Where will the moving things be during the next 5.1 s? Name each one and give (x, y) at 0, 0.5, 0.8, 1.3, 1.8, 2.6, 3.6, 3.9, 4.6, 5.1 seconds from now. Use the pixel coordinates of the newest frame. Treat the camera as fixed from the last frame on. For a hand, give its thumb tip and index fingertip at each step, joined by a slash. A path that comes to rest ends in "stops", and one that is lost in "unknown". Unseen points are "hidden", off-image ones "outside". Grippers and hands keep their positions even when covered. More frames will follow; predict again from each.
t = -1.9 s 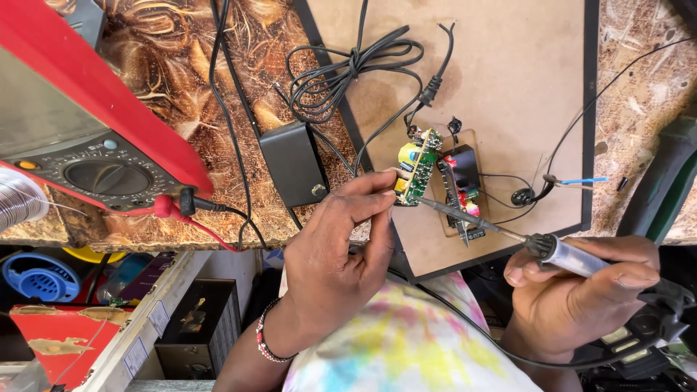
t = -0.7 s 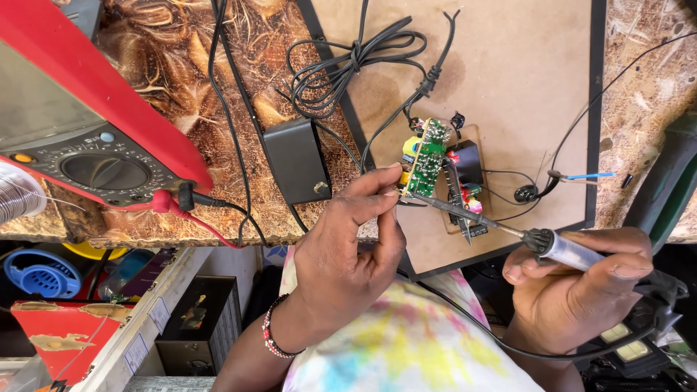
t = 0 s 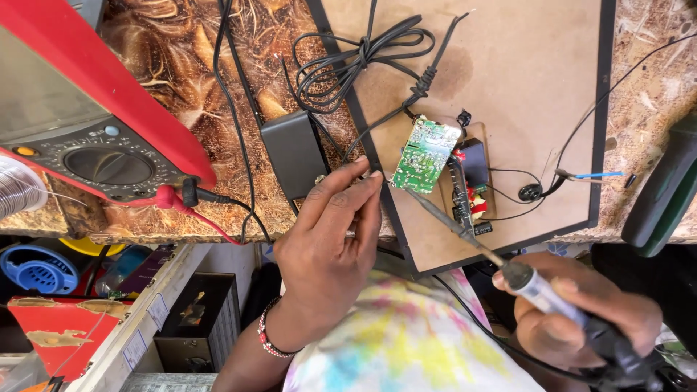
soldering iron: (519, 278) (484, 286) (513, 285) (508, 279) (503, 278) (506, 278) (500, 282) (494, 284) (473, 291) (493, 305)
left hand: (377, 187)/(376, 180) (358, 191)/(370, 178) (339, 198)/(366, 177) (396, 206)/(377, 162) (388, 206)/(380, 177) (386, 205)/(377, 188) (356, 234)/(353, 220) (360, 239)/(356, 224) (350, 238)/(349, 221) (336, 239)/(339, 226)
right hand: (545, 305)/(538, 288) (494, 324)/(520, 308) (532, 327)/(558, 304) (515, 308)/(534, 307) (523, 327)/(536, 302) (522, 337)/(536, 301) (524, 344)/(539, 312) (511, 348)/(529, 316) (476, 344)/(492, 326) (510, 368)/(523, 339)

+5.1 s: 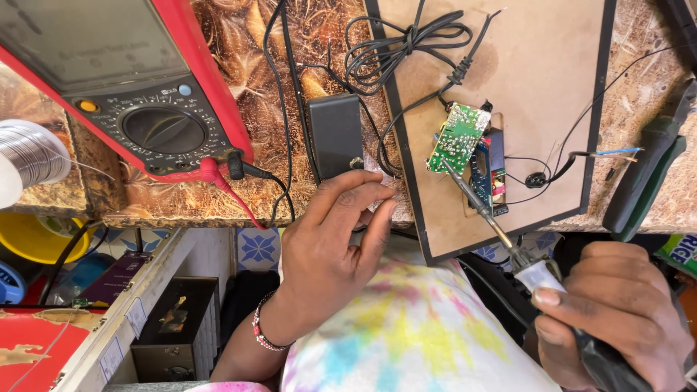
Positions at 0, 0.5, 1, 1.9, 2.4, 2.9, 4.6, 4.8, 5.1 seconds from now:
soldering iron: (526, 266) (658, 278) (565, 279) outside outside outside outside outside (635, 347)
green circuit board with yellow components: (458, 139) (458, 139) (456, 145) (474, 185) (559, 289) (538, 296) (547, 300) (540, 329) (496, 280)
left hand: (388, 205)/(388, 193) (449, 226)/(490, 118) (453, 179)/(515, 113) (498, 218)/(528, 183) (589, 356)/(623, 343) (570, 351)/(587, 350) (586, 354)/(599, 354) outside/(609, 355) outside/(531, 250)
right hand: (545, 320)/(556, 293) (696, 299)/(680, 288) (580, 284)/(577, 280) outside outside outside outside outside outside/(669, 341)

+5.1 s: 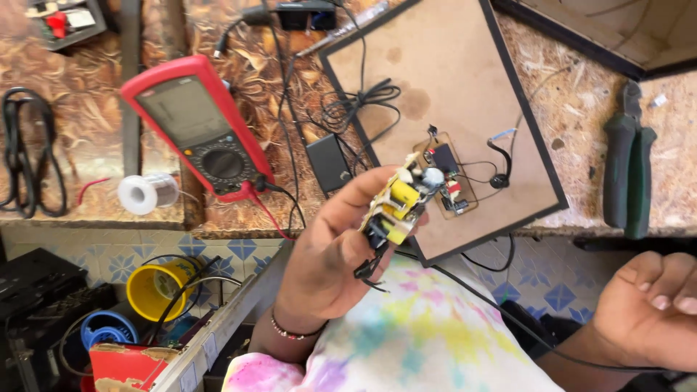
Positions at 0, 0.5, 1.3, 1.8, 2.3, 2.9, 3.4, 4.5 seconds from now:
soldering iron: (656, 330) (605, 272) (416, 238) hidden hidden hidden hidden hidden
green circuit board with yellow components: (399, 207) (393, 203) (152, 293) (88, 305) (146, 281) (214, 294) (179, 268) (236, 292)
black cable with stripped ends: hidden hidden hidden hidden hidden (261, 271) (261, 271) (295, 339)
left hand: (354, 246)/(403, 176) (381, 219)/(405, 176) (125, 348)/(153, 261) (98, 328)/(81, 295) (148, 308)/(131, 275) (226, 320)/(202, 281) (185, 303)/(165, 254) (266, 306)/(194, 299)
right hand: outside/(689, 317) (619, 269)/(607, 277) (469, 252)/(440, 281) unknown

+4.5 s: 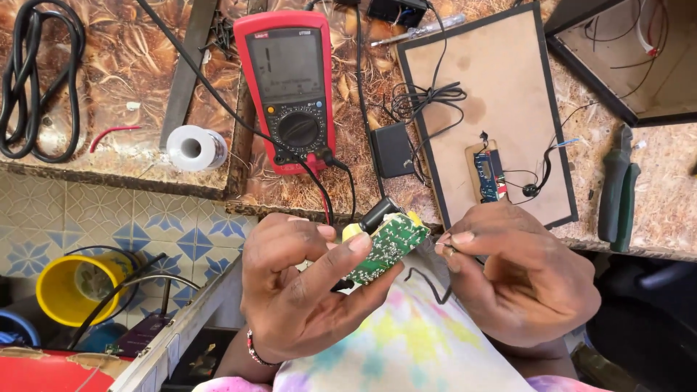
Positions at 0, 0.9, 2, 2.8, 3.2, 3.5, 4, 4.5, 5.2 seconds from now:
green circuit board with yellow components: (383, 246) (385, 251) (401, 227) (403, 232) (404, 237) (401, 244) (403, 249) (408, 253) (397, 238)
black cable with stripped ends: (441, 296) (440, 264) (471, 311) (474, 315) (471, 314) (454, 290) (440, 249) (439, 258) (430, 240)
left hand: (396, 266)/(358, 245) (401, 287)/(356, 228) (399, 269)/(389, 197) (405, 273)/(384, 201) (407, 275)/(385, 205) (412, 275)/(376, 217) (418, 287)/(387, 218) (420, 294)/(394, 226) (402, 275)/(385, 214)
right hand: (451, 246)/(470, 234) (457, 246)/(466, 232) (458, 251)/(458, 237) (457, 250)/(460, 239) (456, 255)/(456, 241) (448, 253)/(459, 238) (449, 261)/(445, 259) (441, 255)/(432, 273) (459, 246)/(467, 245)

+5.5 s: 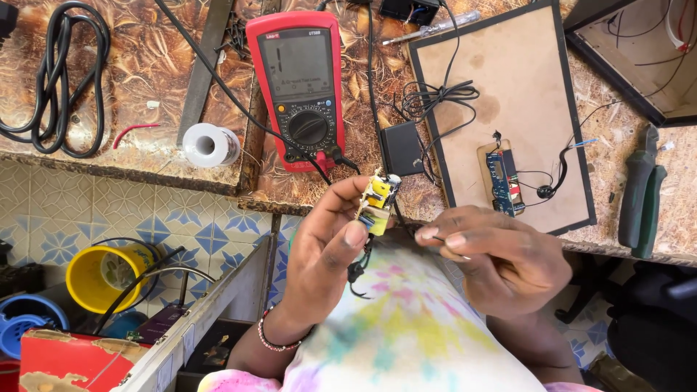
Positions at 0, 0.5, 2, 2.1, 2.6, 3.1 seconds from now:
green circuit board with yellow components: (377, 205) (380, 221) (366, 279) (375, 269) (387, 267) (358, 269)
black cable with stripped ends: (412, 232) (415, 245) (429, 284) (428, 287) (429, 275) (412, 283)
left hand: (361, 235)/(374, 186) (346, 246)/(381, 193) (335, 308)/(373, 246) (334, 297)/(379, 238) (349, 297)/(389, 241) (322, 293)/(367, 249)
right hand: (453, 241)/(449, 241) (433, 247)/(433, 235) (453, 287)/(448, 283) (450, 287)/(439, 281) (440, 276)/(428, 265) (450, 287)/(442, 282)

